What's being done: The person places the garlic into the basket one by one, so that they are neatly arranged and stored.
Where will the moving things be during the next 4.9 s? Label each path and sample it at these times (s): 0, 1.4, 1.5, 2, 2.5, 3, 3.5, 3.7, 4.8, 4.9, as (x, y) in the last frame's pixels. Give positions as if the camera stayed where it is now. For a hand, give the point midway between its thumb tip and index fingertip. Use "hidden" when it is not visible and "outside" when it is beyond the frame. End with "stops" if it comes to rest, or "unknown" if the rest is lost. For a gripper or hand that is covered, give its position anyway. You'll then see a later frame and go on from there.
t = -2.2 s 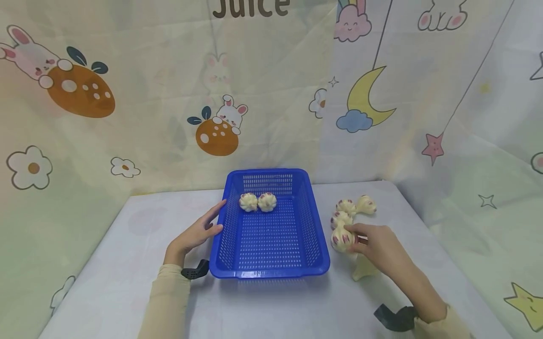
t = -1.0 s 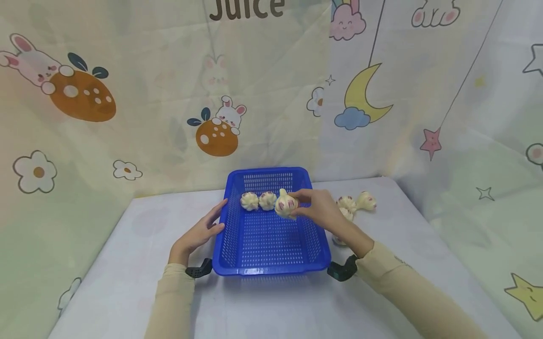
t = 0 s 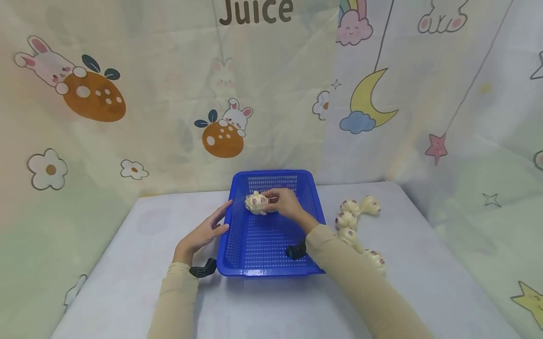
white garlic bulb with purple streaks: (258, 202) (259, 221) (259, 221) (258, 221) (256, 222) (254, 221) stops
right hand: (264, 203) (263, 219) (263, 219) (262, 219) (260, 221) (260, 220) (260, 219) (260, 218) (303, 214) (315, 217)

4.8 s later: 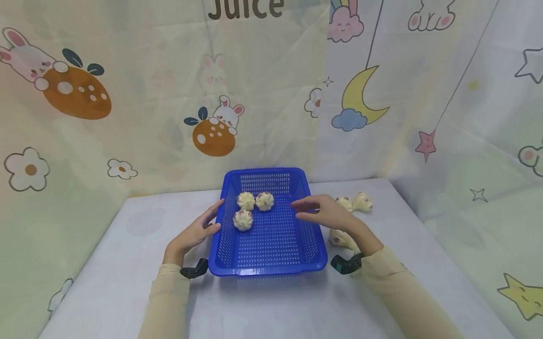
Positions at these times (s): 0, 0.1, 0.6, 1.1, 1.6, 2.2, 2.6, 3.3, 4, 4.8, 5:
white garlic bulb with purple streaks: (365, 258) (365, 258) (365, 258) (365, 260) (364, 264) (374, 264) (378, 257) (373, 246) (372, 242) (368, 235) (367, 234)
right hand: (296, 212) (308, 215) (353, 239) (364, 250) (368, 259) (379, 262) (383, 257) (376, 245) (375, 241) (373, 236) (372, 235)

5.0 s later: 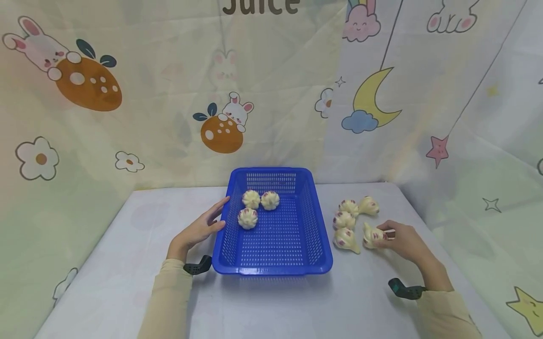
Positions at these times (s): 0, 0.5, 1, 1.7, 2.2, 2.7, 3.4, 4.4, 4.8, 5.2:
white garlic bulb with purple streaks: (373, 238) (373, 227) (373, 223) (354, 207) (328, 199) (305, 191) (279, 189) (274, 203) (273, 210) (272, 216)
right hand: (378, 240) (378, 227) (381, 224) (361, 208) (333, 197) (310, 189) (283, 188) (280, 205) (279, 209) (278, 215)

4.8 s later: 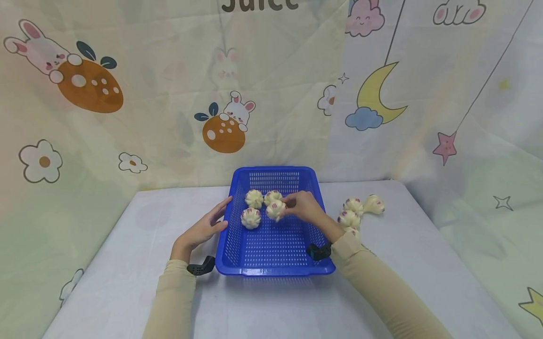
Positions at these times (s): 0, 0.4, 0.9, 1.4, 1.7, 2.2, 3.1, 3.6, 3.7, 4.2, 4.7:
white garlic bulb with purple streaks: (276, 210) (275, 216) (278, 223) (277, 222) (276, 222) (275, 221) (273, 219) stops
right hand: (282, 209) (281, 215) (282, 222) (282, 222) (282, 220) (281, 219) (278, 217) (278, 216) stops

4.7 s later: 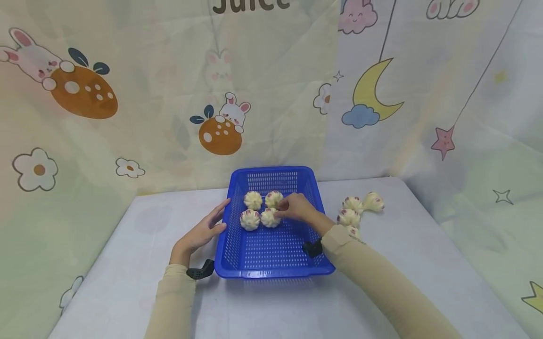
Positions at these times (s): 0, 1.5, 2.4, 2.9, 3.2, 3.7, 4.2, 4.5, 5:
white garlic bulb with purple streaks: (353, 233) (353, 233) (349, 239) (353, 244) (353, 251) (355, 249) stops
right hand: (277, 213) (355, 217) (353, 238) (357, 244) (352, 248) (357, 250) (351, 248) (354, 246) (361, 247)

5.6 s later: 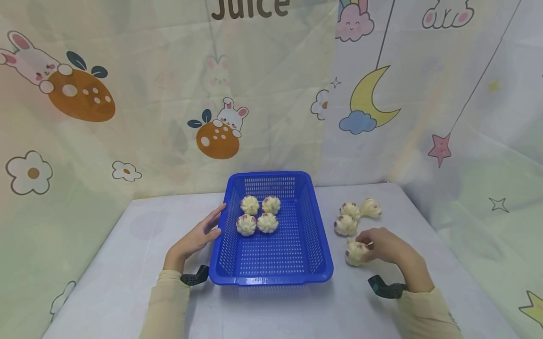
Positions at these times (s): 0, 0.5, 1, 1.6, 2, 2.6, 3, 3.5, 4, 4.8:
white garlic bulb with purple streaks: (356, 252) (357, 252) (356, 252) (356, 248) (354, 243) (352, 234) (350, 229) (346, 224) (339, 223) (328, 219)
right hand: (364, 255) (365, 256) (364, 255) (363, 251) (361, 246) (359, 237) (357, 232) (355, 226) (348, 226) (338, 222)

